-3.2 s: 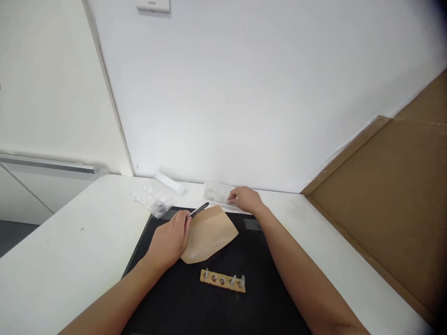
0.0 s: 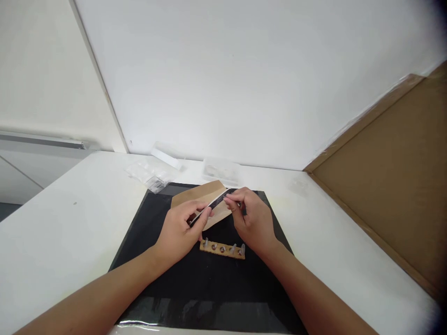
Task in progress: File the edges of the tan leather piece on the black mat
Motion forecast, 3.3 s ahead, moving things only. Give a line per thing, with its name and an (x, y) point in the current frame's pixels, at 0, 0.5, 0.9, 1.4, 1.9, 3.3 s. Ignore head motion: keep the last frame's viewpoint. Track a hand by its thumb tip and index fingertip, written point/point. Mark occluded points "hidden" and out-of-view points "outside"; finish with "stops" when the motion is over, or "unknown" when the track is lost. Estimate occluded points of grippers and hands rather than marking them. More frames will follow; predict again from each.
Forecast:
black nail file: (211, 206) (214, 206) (213, 203) (213, 202) (215, 200) (210, 194)
small clear nail tip: (225, 196) (227, 198) (222, 199) (226, 195) (225, 194) (217, 205)
left hand: (210, 211)/(213, 213) (209, 211)/(215, 216) (209, 209)/(213, 215) (208, 209)/(212, 212) (207, 212)/(214, 206) (202, 203)/(209, 200)
right hand: (228, 199)/(227, 200) (229, 198)/(228, 205) (227, 199)/(226, 206) (229, 196)/(229, 204) (225, 198)/(227, 206) (223, 207)/(226, 203)

